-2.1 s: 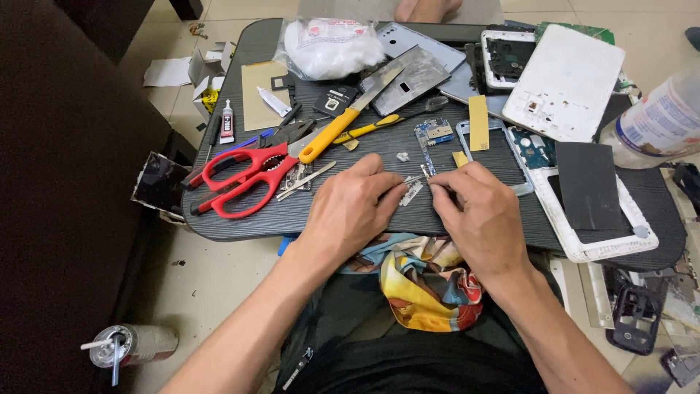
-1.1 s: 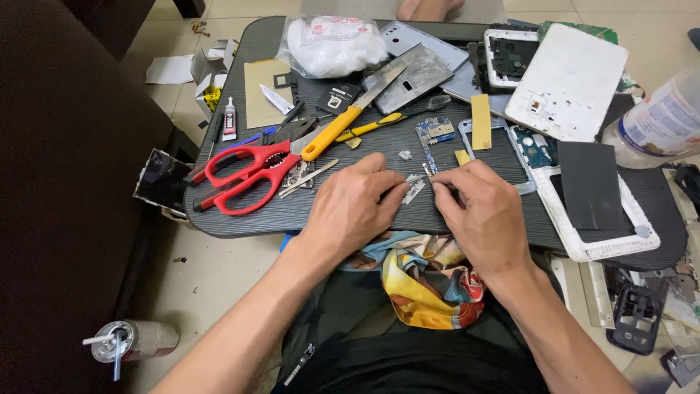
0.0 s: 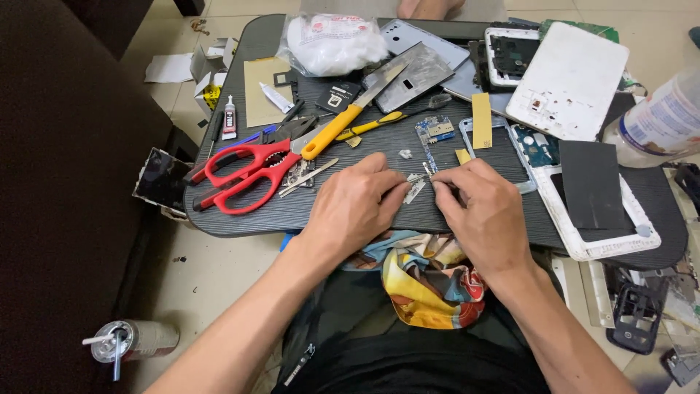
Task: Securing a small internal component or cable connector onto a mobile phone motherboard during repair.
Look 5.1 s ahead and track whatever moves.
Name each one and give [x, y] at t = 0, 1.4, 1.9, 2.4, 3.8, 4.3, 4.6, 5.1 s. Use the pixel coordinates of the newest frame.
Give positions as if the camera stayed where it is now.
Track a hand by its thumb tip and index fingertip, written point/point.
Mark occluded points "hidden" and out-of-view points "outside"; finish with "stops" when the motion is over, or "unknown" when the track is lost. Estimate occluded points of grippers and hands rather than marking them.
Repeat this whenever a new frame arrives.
metal tweezers: [408, 181] [388, 159] [408, 177] [410, 178] [406, 171] stops
small cotton wad: [405, 153] [406, 152] [425, 171] [426, 174] [422, 168] stops
left hand: [403, 187]/[399, 185] [391, 166]/[383, 163] [402, 184]/[400, 182] [405, 182]/[402, 182] [400, 177]/[398, 179] stops

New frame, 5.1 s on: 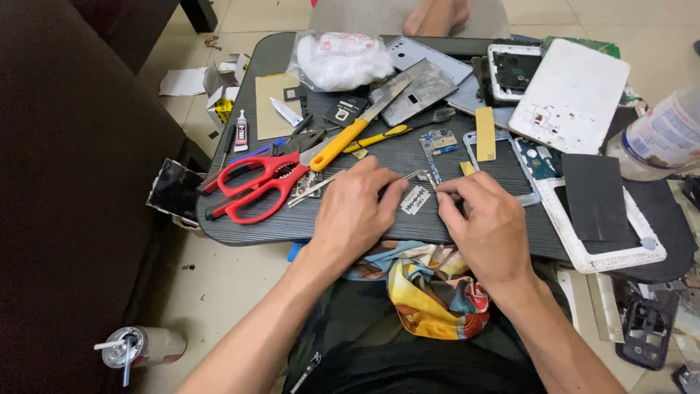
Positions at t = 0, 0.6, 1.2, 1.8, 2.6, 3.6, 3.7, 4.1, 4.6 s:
blue phone circuit board: [435, 147] [433, 146] [431, 145] [434, 146] [433, 147] [440, 151] [441, 152] [428, 137] [420, 157]
metal tweezers: [406, 178] [407, 189] [414, 187] [411, 183] [413, 193] [399, 168] [398, 167] [391, 160] [390, 163]
small cotton wad: [423, 176] [419, 189] [423, 183] [427, 177] [431, 189] [423, 158] [421, 157] [416, 154] [408, 151]
left hand: [401, 185]/[399, 185] [404, 194]/[405, 196] [405, 194]/[406, 190] [402, 188]/[402, 189] [407, 199]/[403, 197] [394, 172]/[394, 172] [394, 170]/[394, 170] [388, 165]/[388, 164] [387, 169]/[384, 169]
right hand: [443, 196]/[437, 193] [427, 202]/[444, 177] [435, 192]/[441, 188] [432, 197]/[446, 189] [440, 204]/[440, 202] [440, 197]/[449, 197] [439, 199]/[453, 202] [487, 174]/[500, 152] [454, 177]/[462, 172]

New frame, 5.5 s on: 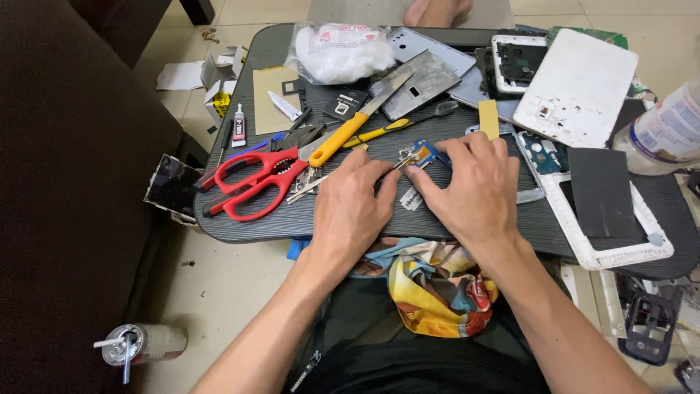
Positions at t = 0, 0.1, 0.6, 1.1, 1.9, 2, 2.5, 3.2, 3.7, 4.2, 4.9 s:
metal tweezers: [396, 166] [396, 166] [402, 165] [403, 167] [406, 168] [404, 173] [404, 170] [410, 162] [409, 166] [399, 164] [395, 150]
small cotton wad: [413, 156] [413, 156] hidden hidden hidden hidden hidden hidden hidden hidden [415, 136]
left hand: [394, 174]/[392, 170] [394, 175]/[393, 166] [399, 171]/[397, 168] [399, 175]/[397, 173] [404, 176]/[402, 174] [399, 183]/[397, 180] [401, 179]/[401, 177] [408, 168]/[405, 168] [407, 177]/[404, 174] [403, 173]/[398, 167] [396, 159]/[393, 155]
right hand: [411, 168]/[439, 148] [413, 168]/[437, 148] [415, 171]/[434, 150] [413, 171]/[433, 149] [413, 173]/[434, 149] [415, 172]/[435, 149] [415, 172]/[433, 149] [416, 173]/[434, 149] [417, 173]/[434, 146] [456, 171]/[457, 163] [454, 176]/[456, 172]

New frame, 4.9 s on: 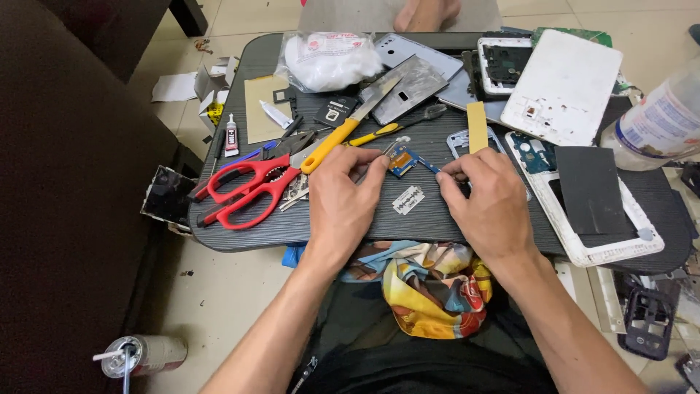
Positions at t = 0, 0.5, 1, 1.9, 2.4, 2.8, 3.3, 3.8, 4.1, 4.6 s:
metal tweezers: [383, 153] [390, 170] [392, 174] [386, 179] [388, 174] [388, 178] [391, 181] [391, 180] [398, 177] hidden
left hand: [384, 162]/[382, 158] [389, 178]/[387, 173] [390, 183]/[389, 181] [383, 188]/[381, 187] [381, 183]/[382, 178] [382, 188]/[381, 179] [385, 191]/[387, 181] [384, 190]/[384, 187] [394, 182]/[393, 185] [391, 183]/[387, 192]
right hand: [444, 178]/[446, 174] [411, 174]/[429, 151] [403, 181]/[422, 158] [403, 180]/[420, 157] [407, 171]/[415, 146] [410, 177]/[411, 171] [409, 176]/[415, 174] [403, 180]/[421, 158] stops

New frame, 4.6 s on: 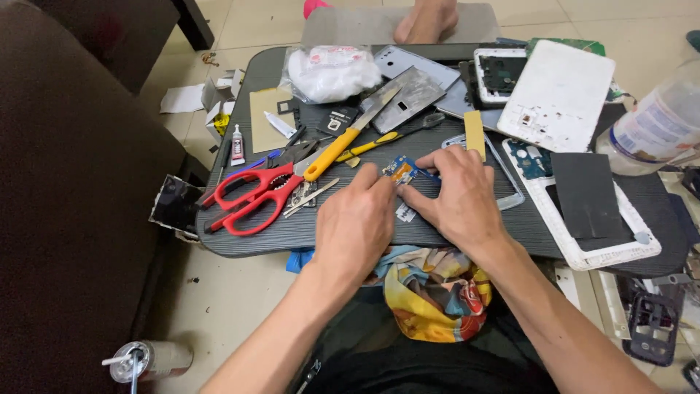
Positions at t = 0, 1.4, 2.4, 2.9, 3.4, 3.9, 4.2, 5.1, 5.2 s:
metal tweezers: hidden hidden hidden [393, 183] [392, 184] [393, 179] [392, 185] [383, 172] [386, 172]
left hand: [389, 190]/[385, 198] [396, 182]/[395, 185] [388, 194]/[384, 198] [389, 190]/[383, 196] [385, 198]/[382, 198] [387, 192]/[386, 192] [382, 195]/[382, 196] [377, 182]/[374, 180] [381, 182]/[376, 178]
right hand: [400, 187]/[421, 166] [399, 189]/[418, 167] [401, 191]/[418, 168] [398, 189]/[419, 168] [400, 190]/[418, 168] [401, 189]/[420, 167] [404, 187]/[422, 166] [416, 184]/[414, 160] [422, 182]/[415, 163]

